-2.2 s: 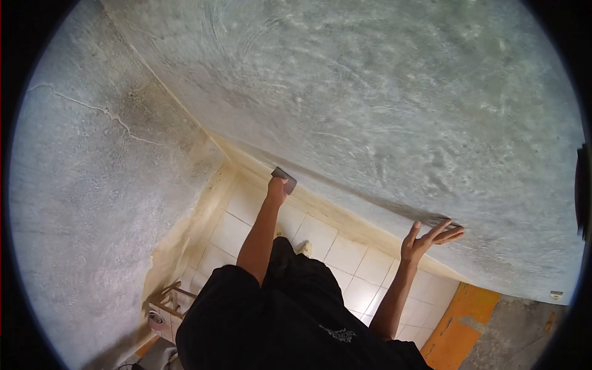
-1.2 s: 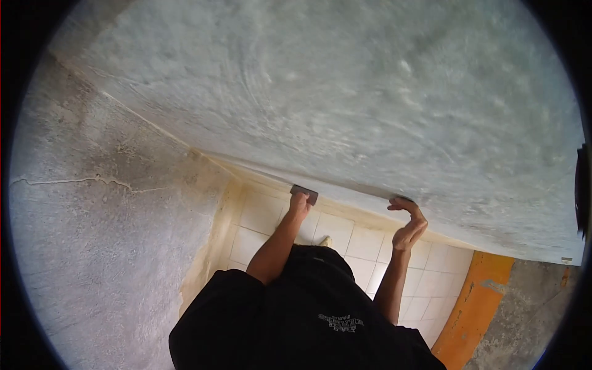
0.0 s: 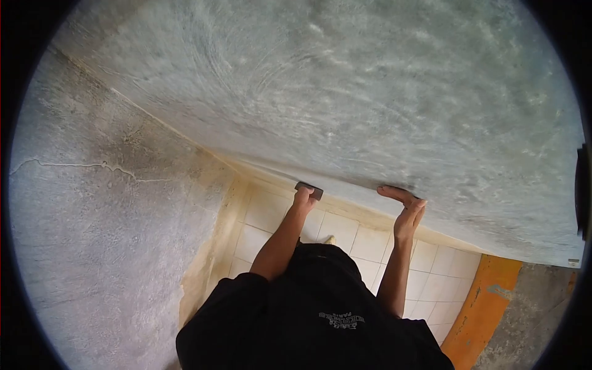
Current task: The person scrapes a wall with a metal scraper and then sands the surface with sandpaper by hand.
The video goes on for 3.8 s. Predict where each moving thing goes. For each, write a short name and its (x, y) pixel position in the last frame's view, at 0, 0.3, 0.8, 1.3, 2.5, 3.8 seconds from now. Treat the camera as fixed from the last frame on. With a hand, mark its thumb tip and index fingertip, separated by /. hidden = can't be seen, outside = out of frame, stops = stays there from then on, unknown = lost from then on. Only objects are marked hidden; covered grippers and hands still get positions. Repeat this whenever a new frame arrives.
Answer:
folded reddish-brown sandpaper sheet: (310, 190) (309, 190) (307, 190) (312, 191) (323, 196) (329, 196)
left hand: (313, 187)/(312, 179) (313, 189)/(312, 180) (311, 188)/(311, 180) (317, 191)/(316, 181) (325, 196)/(326, 185) (334, 195)/(333, 184)

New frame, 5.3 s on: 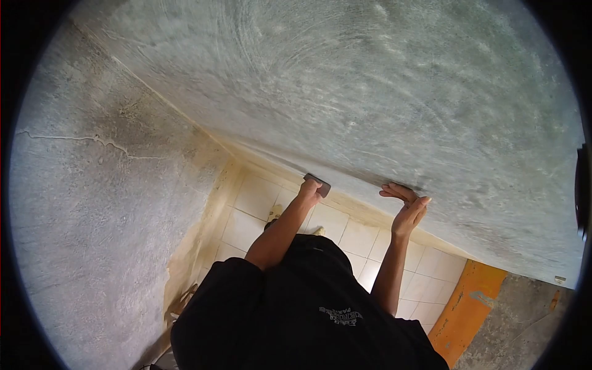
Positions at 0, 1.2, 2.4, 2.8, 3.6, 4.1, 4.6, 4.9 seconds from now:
folded reddish-brown sandpaper sheet: (318, 184) (304, 177) (289, 172) (284, 169) (278, 166) stops
left hand: (322, 183)/(322, 173) (307, 178)/(306, 168) (292, 173)/(291, 164) (287, 169)/(287, 161) (280, 165)/(281, 157) stops
right hand: (430, 197)/(391, 188) (428, 196)/(390, 187) (425, 199)/(390, 188) (397, 194)/(364, 181) (389, 177)/(353, 168) stops

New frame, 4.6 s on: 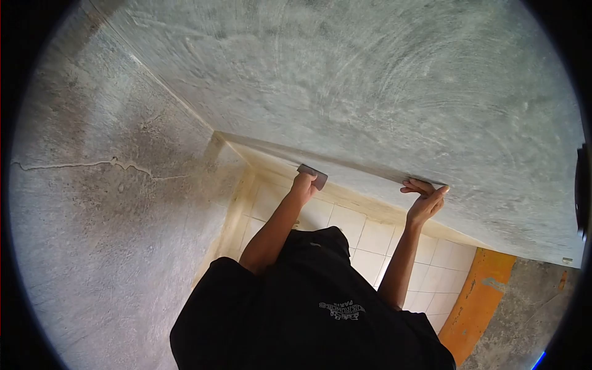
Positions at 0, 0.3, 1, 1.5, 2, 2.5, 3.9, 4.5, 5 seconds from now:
folded reddish-brown sandpaper sheet: (314, 176) (312, 175) (309, 172) (311, 167) (313, 168) (308, 163) (299, 18) (386, 67) (353, 3)
left hand: (315, 174)/(316, 167) (314, 174)/(314, 165) (312, 171)/(312, 164) (313, 167)/(312, 156) (315, 170)/(315, 157) (306, 162)/(311, 159) (340, 105)/(332, 3) (345, 114)/(403, 41) (345, 83)/outside
right hand: (448, 190)/(412, 182) (448, 190)/(412, 182) (448, 191)/(412, 182) (449, 191)/(413, 183) (449, 190)/(412, 183) (448, 190)/(412, 183) (447, 193)/(410, 184) (450, 214)/(413, 178) (468, 209)/(426, 174)

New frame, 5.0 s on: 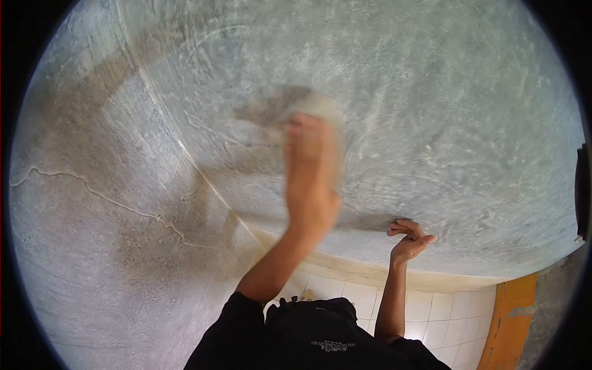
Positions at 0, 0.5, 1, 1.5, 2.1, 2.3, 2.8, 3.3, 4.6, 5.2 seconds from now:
folded reddish-brown sandpaper sheet: (313, 129) (259, 100) (247, 99) (325, 102) (347, 146) (346, 199) (331, 201) (275, 148) (274, 202) (260, 208)
left hand: (317, 172)/(317, 127) (302, 155)/(302, 105) (299, 141)/(293, 90) (330, 155)/(349, 110) (344, 176)/(363, 142) (347, 213)/(357, 186) (336, 218)/(340, 186) (302, 187)/(283, 144) (299, 223)/(280, 197) (275, 226)/(264, 202)

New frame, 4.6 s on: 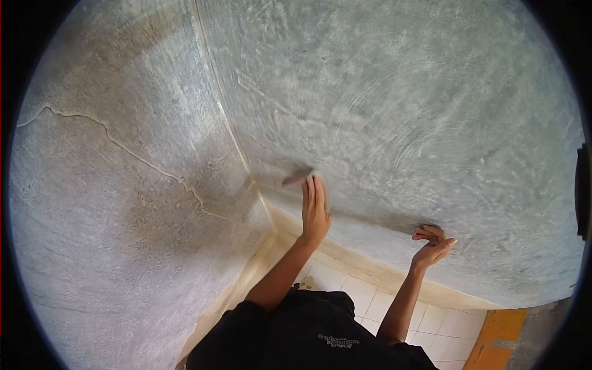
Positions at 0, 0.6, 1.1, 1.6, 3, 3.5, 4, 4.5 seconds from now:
folded reddish-brown sandpaper sheet: (308, 183) (289, 187) (303, 142) (345, 135) (477, 236) (508, 209) (510, 193) (505, 192)
left hand: (328, 209)/(316, 178) (301, 207)/(296, 181) (317, 174)/(319, 139) (366, 178)/(374, 129) (470, 249)/(486, 232) (503, 227)/(516, 216) (502, 219)/(521, 202) (495, 211)/(509, 194)
right hand: (455, 242)/(425, 229) (452, 242)/(423, 229) (452, 242)/(423, 229) (453, 247)/(425, 234) (502, 282)/(480, 273) (503, 278)/(479, 271) (498, 274)/(474, 266) (495, 270)/(472, 260)

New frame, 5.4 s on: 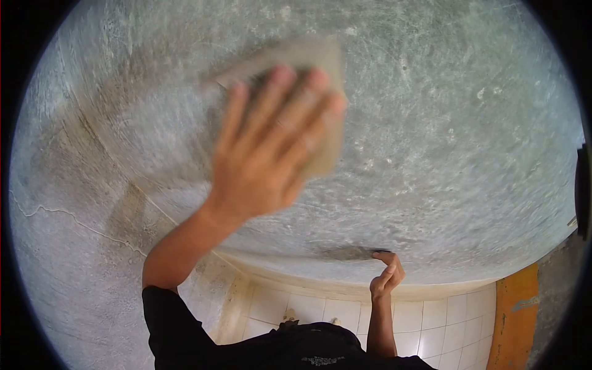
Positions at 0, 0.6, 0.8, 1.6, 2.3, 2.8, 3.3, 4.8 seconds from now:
folded reddish-brown sandpaper sheet: (289, 97) (345, 149) (376, 224) (266, 117) (339, 226) (287, 214) (237, 195) (211, 170)
left hand: (320, 162)/(346, 127) (351, 190)/(385, 165) (352, 228)/(382, 219) (316, 173)/(319, 130) (324, 237)/(341, 221) (274, 224)/(286, 206) (248, 217)/(239, 187) (232, 198)/(206, 165)
right hand: (394, 263)/(378, 256) (349, 256)/(396, 237) (347, 258)/(396, 238) (349, 259)/(393, 240) (348, 257)/(393, 239) (314, 257)/(344, 240) (296, 259)/(321, 243) unknown

